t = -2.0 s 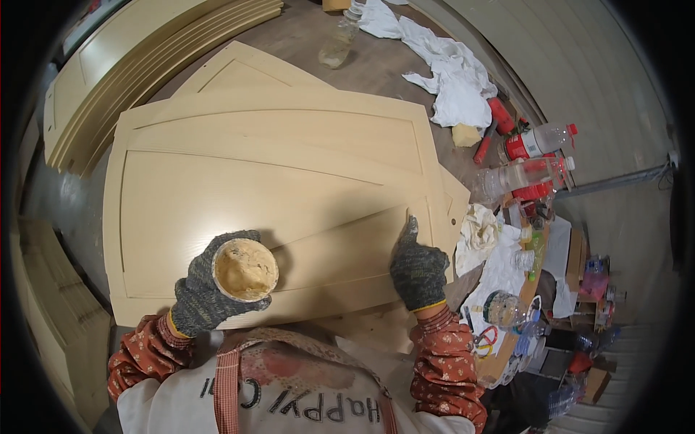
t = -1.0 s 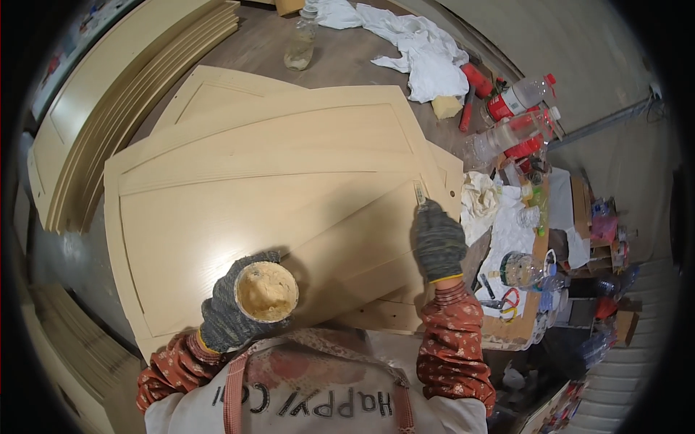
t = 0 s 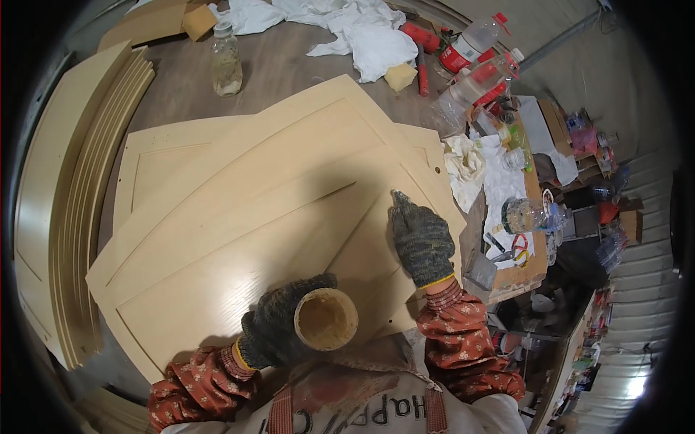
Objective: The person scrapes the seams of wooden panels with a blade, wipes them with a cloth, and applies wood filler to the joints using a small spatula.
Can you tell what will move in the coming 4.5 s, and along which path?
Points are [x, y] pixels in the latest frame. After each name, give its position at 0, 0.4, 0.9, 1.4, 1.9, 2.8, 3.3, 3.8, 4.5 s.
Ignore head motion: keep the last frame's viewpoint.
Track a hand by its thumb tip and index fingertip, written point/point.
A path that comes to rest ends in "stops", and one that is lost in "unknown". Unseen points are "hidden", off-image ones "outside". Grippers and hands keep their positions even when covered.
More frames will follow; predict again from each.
small metal spatula blade: [394, 195] [392, 189] [393, 188] [397, 190] [395, 194] [399, 180] [397, 177] stops
right hand: [394, 213]/[398, 197] [391, 207]/[398, 205] [390, 207]/[396, 206] [394, 206]/[399, 198] [393, 204]/[400, 211] [391, 199]/[397, 192] [392, 196]/[397, 200] [388, 197]/[394, 185] [388, 191]/[392, 185]

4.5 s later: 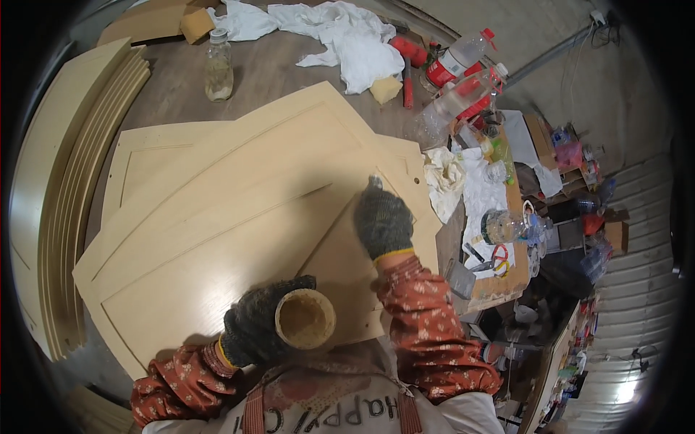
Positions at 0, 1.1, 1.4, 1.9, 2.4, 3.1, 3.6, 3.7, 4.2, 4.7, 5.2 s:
small cup of wood filler: [305, 319] [304, 312] [303, 244] [325, 157] [318, 159] [322, 160] [335, 158] [335, 158] [335, 162] [328, 158] [330, 157]
small metal spatula blade: [374, 181] [387, 185] [386, 178] [378, 173] [374, 172] [380, 171] [372, 165] [372, 165] [374, 168] stops
left hand: [311, 342]/[304, 281] [308, 331]/[303, 275] [323, 271]/[305, 213] [343, 181]/[322, 141] [336, 181]/[319, 142] [341, 181]/[326, 143] [353, 183]/[325, 147] [354, 183]/[326, 144] [353, 187]/[327, 147] [345, 181]/[324, 144] [349, 180]/[322, 141]
right hand: [368, 195]/[372, 189] [387, 199]/[393, 180] [392, 194]/[392, 174] [387, 194]/[386, 174] [383, 197]/[380, 176] [381, 188]/[381, 165] [378, 188]/[378, 168] [379, 188]/[377, 168] [378, 188]/[379, 164] [381, 195]/[376, 170] [378, 190]/[377, 169]

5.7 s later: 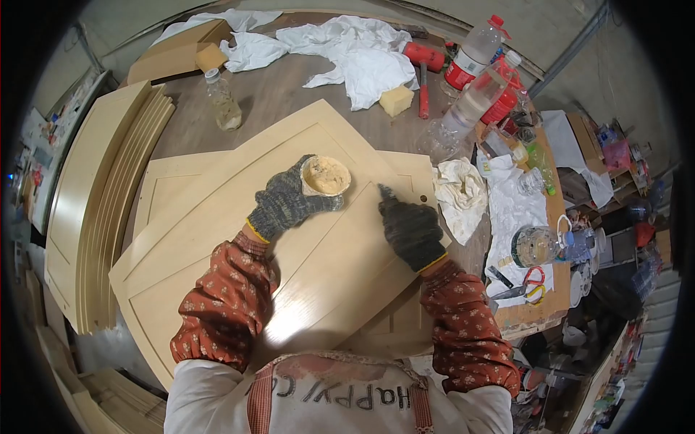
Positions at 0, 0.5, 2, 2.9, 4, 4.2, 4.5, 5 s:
small cup of wood filler: [325, 178] [320, 179] [339, 203] hidden [285, 176] [287, 178] [281, 169] [271, 162]
small metal spatula blade: [382, 190] [416, 236] hidden hidden [305, 172] [293, 195] [303, 193] [354, 158]
left hand: [341, 201]/[319, 163] [337, 203]/[319, 161] [350, 227]/[335, 190] [366, 241]/[352, 212] [294, 194]/[290, 147] [295, 197]/[289, 145] [294, 191]/[283, 138] [290, 182]/[271, 132]
right hand: [388, 211]/[386, 191] [427, 254]/[420, 237] [449, 235]/[454, 215] [367, 229]/[365, 210] [320, 196]/[318, 184] [312, 218]/[315, 199] [339, 204]/[327, 199] [367, 172]/[364, 167]

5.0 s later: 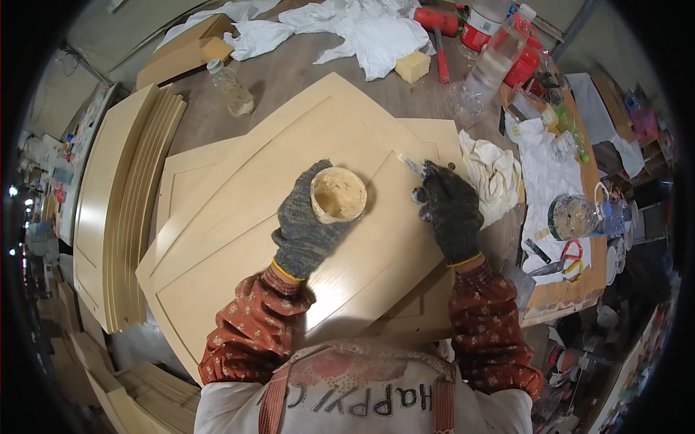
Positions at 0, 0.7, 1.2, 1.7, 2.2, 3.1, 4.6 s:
small metal spatula blade: [410, 164] [395, 162] [401, 162] [399, 163] [396, 166] [405, 167] [412, 162]
right hand: [427, 178]/[421, 170] [402, 193]/[410, 188] [417, 183]/[425, 181] [408, 187]/[419, 184] [407, 187]/[422, 185] [420, 191]/[426, 184] [421, 180]/[417, 159]

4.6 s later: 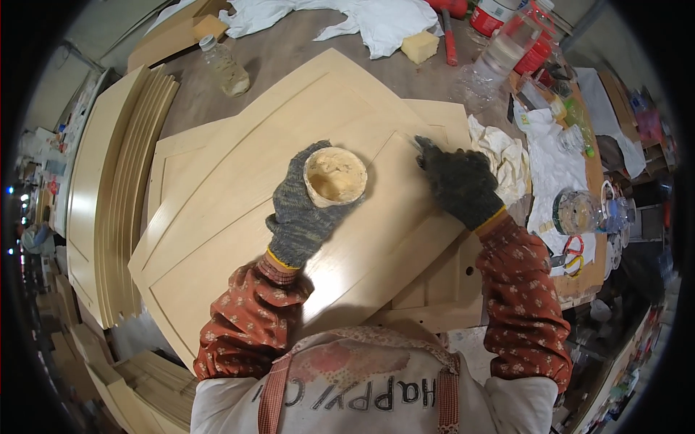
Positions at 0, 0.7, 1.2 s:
right hand: [425, 165]/[422, 142] [418, 158]/[421, 147] [425, 148]/[420, 138]

